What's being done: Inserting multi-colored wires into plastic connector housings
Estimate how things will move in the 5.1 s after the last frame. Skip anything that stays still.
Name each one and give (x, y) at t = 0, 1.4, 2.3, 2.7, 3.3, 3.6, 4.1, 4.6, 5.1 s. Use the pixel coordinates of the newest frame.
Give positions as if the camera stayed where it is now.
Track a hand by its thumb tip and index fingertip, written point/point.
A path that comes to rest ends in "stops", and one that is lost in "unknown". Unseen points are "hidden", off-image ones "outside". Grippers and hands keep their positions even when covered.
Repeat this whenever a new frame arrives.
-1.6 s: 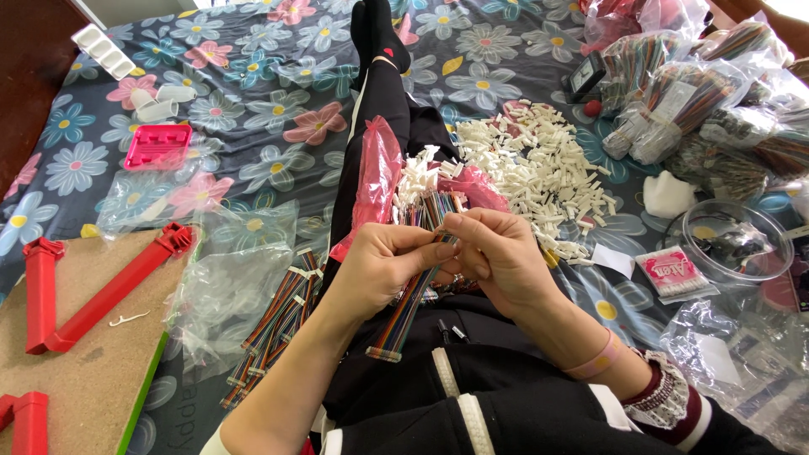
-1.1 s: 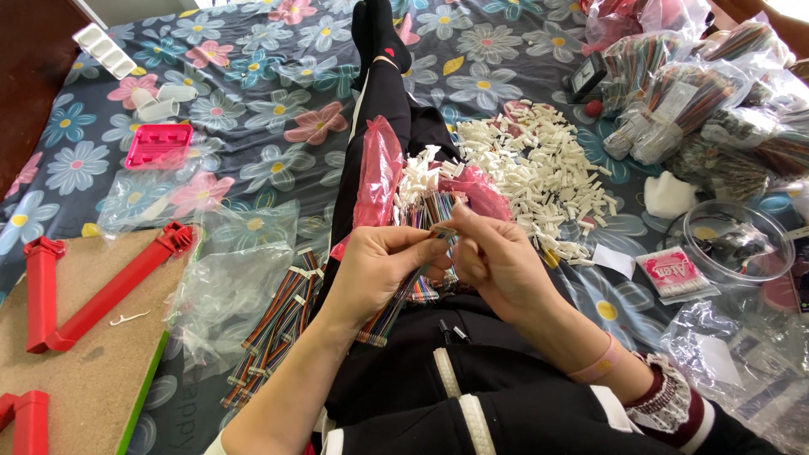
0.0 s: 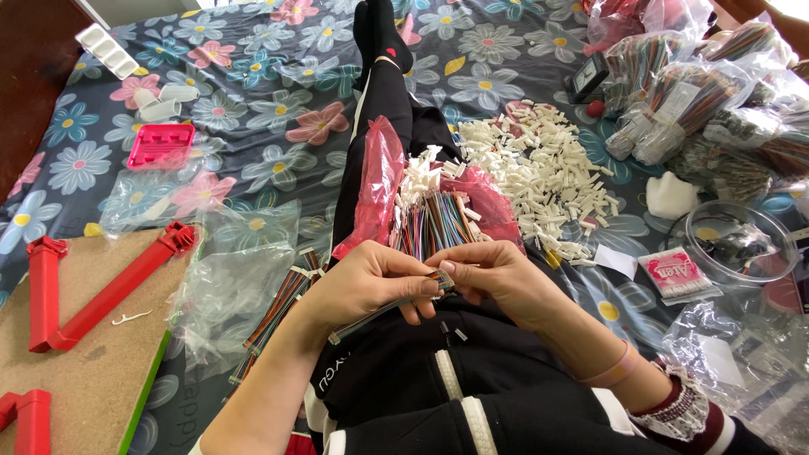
multi-colored ribbon cable: (383, 308) (373, 300) (368, 302) (368, 305) (371, 310) (367, 306) (366, 307) (373, 304) (403, 269)
white connector housing: (445, 279) (445, 275) (439, 274) (438, 273) (437, 271) (443, 268) (439, 264) (437, 276) (439, 261)
left hand: (438, 291)/(447, 288) (430, 293)/(434, 296) (426, 297)/(430, 298) (427, 298)/(431, 297) (432, 291)/(433, 297) (433, 290)/(435, 296) (428, 283)/(431, 291) (422, 286)/(430, 300) (424, 280)/(422, 295)
right hand: (446, 266)/(436, 259) (453, 283)/(444, 274) (447, 282)/(442, 276) (445, 282)/(442, 277) (438, 283)/(438, 274) (446, 274)/(446, 271) (440, 272)/(440, 267) (435, 287)/(434, 280) (435, 270)/(436, 264)

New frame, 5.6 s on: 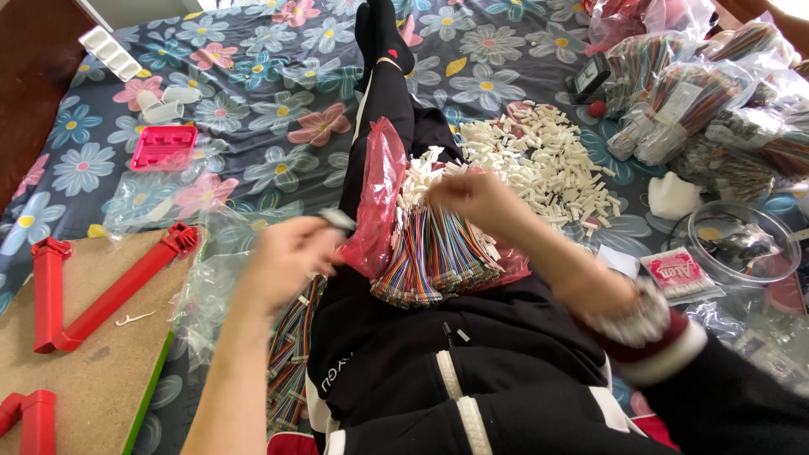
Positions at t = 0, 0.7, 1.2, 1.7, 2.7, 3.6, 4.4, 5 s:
multi-colored ribbon cable: hidden hidden hidden (416, 216) (407, 232) (405, 302) stops
handful of white connector housings: hidden hidden (451, 155) (487, 230) (468, 311) (485, 266) stops
left hand: (334, 237)/(339, 231) (310, 231)/(315, 229) (451, 277)/(448, 255) (393, 225)/(401, 213) (422, 234)/(430, 224) (449, 263)/(449, 262) (444, 249)/(447, 257) (448, 255)/(452, 262)
right hand: (434, 204)/(430, 200) (400, 177)/(412, 176) (450, 136)/(441, 148) (464, 205)/(452, 196) (430, 292)/(433, 300) (444, 217)/(455, 261) (447, 216)/(434, 239) (442, 218)/(434, 239)

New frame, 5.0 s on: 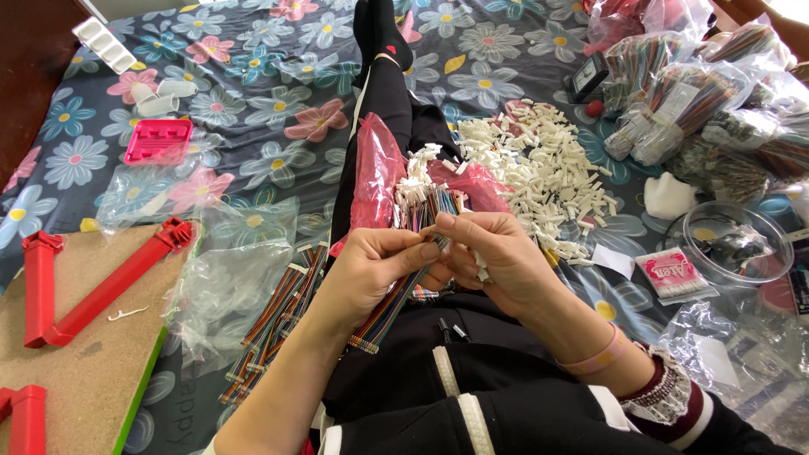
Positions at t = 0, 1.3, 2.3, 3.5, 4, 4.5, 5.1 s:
multi-colored ribbon cable: (396, 297) (384, 303) (381, 310) (367, 295) stops
handful of white connector housings: (482, 267) (473, 265) (483, 290) (493, 279) (494, 280) (474, 259) (472, 262)
left hand: (446, 250)/(449, 258) (436, 268)/(438, 275) (433, 285)/(433, 292) (429, 285)/(429, 293) (428, 284)/(429, 289) (428, 278)/(428, 285) (412, 274)/(421, 286)
right hand: (440, 213)/(432, 234) (451, 237)/(432, 233) (438, 270)/(432, 267) (453, 268)/(440, 259) (450, 271)/(440, 260) (441, 270)/(439, 262) (435, 268)/(434, 260)

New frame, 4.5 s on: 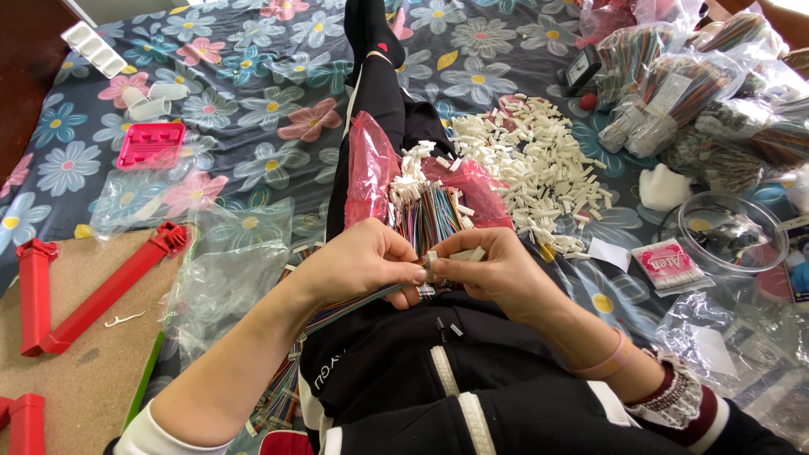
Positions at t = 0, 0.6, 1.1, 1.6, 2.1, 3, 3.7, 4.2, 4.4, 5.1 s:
multi-colored ribbon cable: (363, 301) (361, 299) (369, 292) (359, 292) (361, 297) (400, 265) (396, 263) (303, 254) hidden hidden
handful of white connector housings: (470, 257) (468, 260) (462, 258) (467, 255) (468, 258) (464, 255) (462, 255) (490, 242) (497, 237) (496, 259)
white connector housing: (431, 258) (430, 261) (427, 259) (429, 258) (429, 262) (428, 255) (424, 252) (326, 239) hidden hidden
left hand: (424, 277)/(424, 284) (407, 274)/(417, 285) (413, 270)/(421, 287) (402, 258)/(406, 271) (404, 259)/(398, 276) (411, 278)/(411, 293) (412, 276)/(409, 289) (322, 254)/(325, 251) (314, 246)/(308, 232) (433, 264)/(427, 258)
right hand: (437, 269)/(435, 261) (431, 267)/(429, 259) (425, 267)/(426, 259) (432, 269)/(432, 266) (434, 272)/(435, 273) (429, 264)/(430, 261) (426, 258)/(424, 254) (475, 212)/(463, 220) (487, 197)/(463, 207) (464, 222)/(453, 233)

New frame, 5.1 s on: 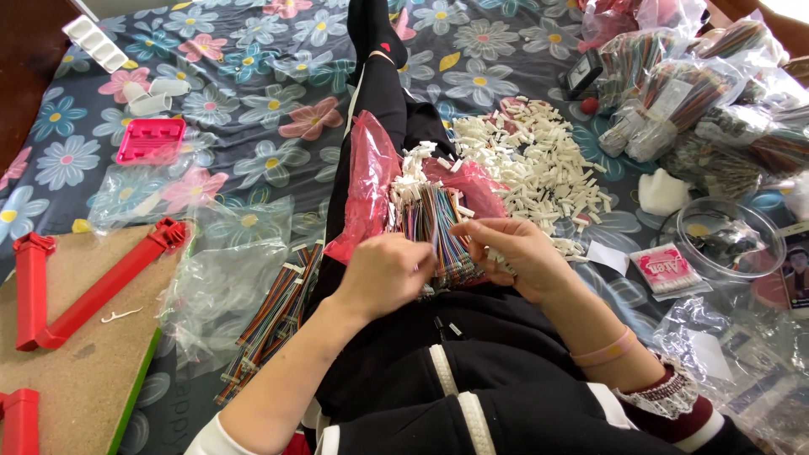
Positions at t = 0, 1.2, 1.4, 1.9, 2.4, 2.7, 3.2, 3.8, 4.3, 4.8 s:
multi-colored ribbon cable: hidden (412, 213) (407, 226) (381, 228) (394, 295) (393, 295) (394, 278) (387, 292) (384, 300) (381, 305)
handful of white connector housings: (498, 259) hidden hidden hidden (473, 263) (475, 264) (480, 263) (469, 255) (466, 269) (472, 281)
left hand: (434, 263)/(429, 257) (433, 241)/(442, 236) (412, 212)/(424, 205) (359, 172)/(373, 165) (439, 262)/(440, 262) (439, 258)/(442, 257) (437, 246)/(439, 248) (431, 249)/(437, 251) (432, 261)/(437, 265) (432, 277)/(437, 279)
right hand: (467, 221)/(455, 232) (433, 279)/(439, 290) (424, 282)/(432, 292) (411, 300)/(411, 307) (435, 222)/(425, 229) (435, 225)/(428, 232) (448, 209)/(433, 224) (464, 237)/(432, 225) (440, 245)/(420, 238) (431, 253)/(425, 251)

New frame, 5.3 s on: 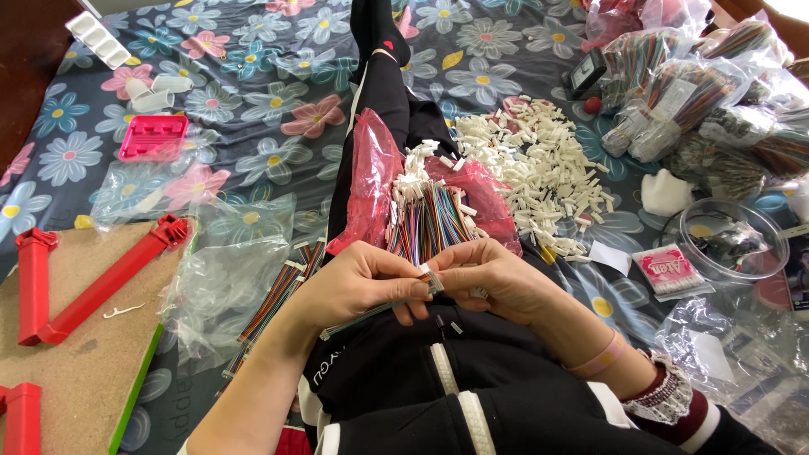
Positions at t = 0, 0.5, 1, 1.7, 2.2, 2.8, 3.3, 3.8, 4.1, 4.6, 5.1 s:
multi-colored ribbon cable: (377, 308) (368, 304) (366, 304) (369, 300) (365, 297) (403, 259) (401, 258) (398, 261) (340, 239) hidden hidden
handful of white connector housings: (479, 292) (482, 290) (474, 278) (465, 262) (463, 264) (463, 257) (462, 255) (464, 256) (481, 251) (510, 242) (488, 255)
white connector housing: (425, 269) (428, 270) (427, 269) (425, 265) (424, 266) (425, 254) (425, 247) (423, 247) (362, 223) hidden hidden
left hand: (430, 292)/(435, 294) (417, 292)/(420, 296) (419, 294)/(420, 298) (418, 284)/(420, 288) (411, 278)/(416, 288) (416, 270)/(416, 286) (418, 263)/(412, 276) (414, 267)/(408, 275) (368, 242)/(370, 246) (434, 254)/(428, 249) (413, 230)/(409, 242)
right hand: (433, 281)/(429, 278) (439, 281)/(430, 271) (440, 275)/(433, 270) (430, 272)/(430, 265) (429, 274)/(428, 267) (425, 259)/(426, 256) (427, 254)/(425, 250) (428, 255)/(424, 250) (447, 230)/(441, 228) (495, 187)/(475, 201) (468, 215)/(455, 237)

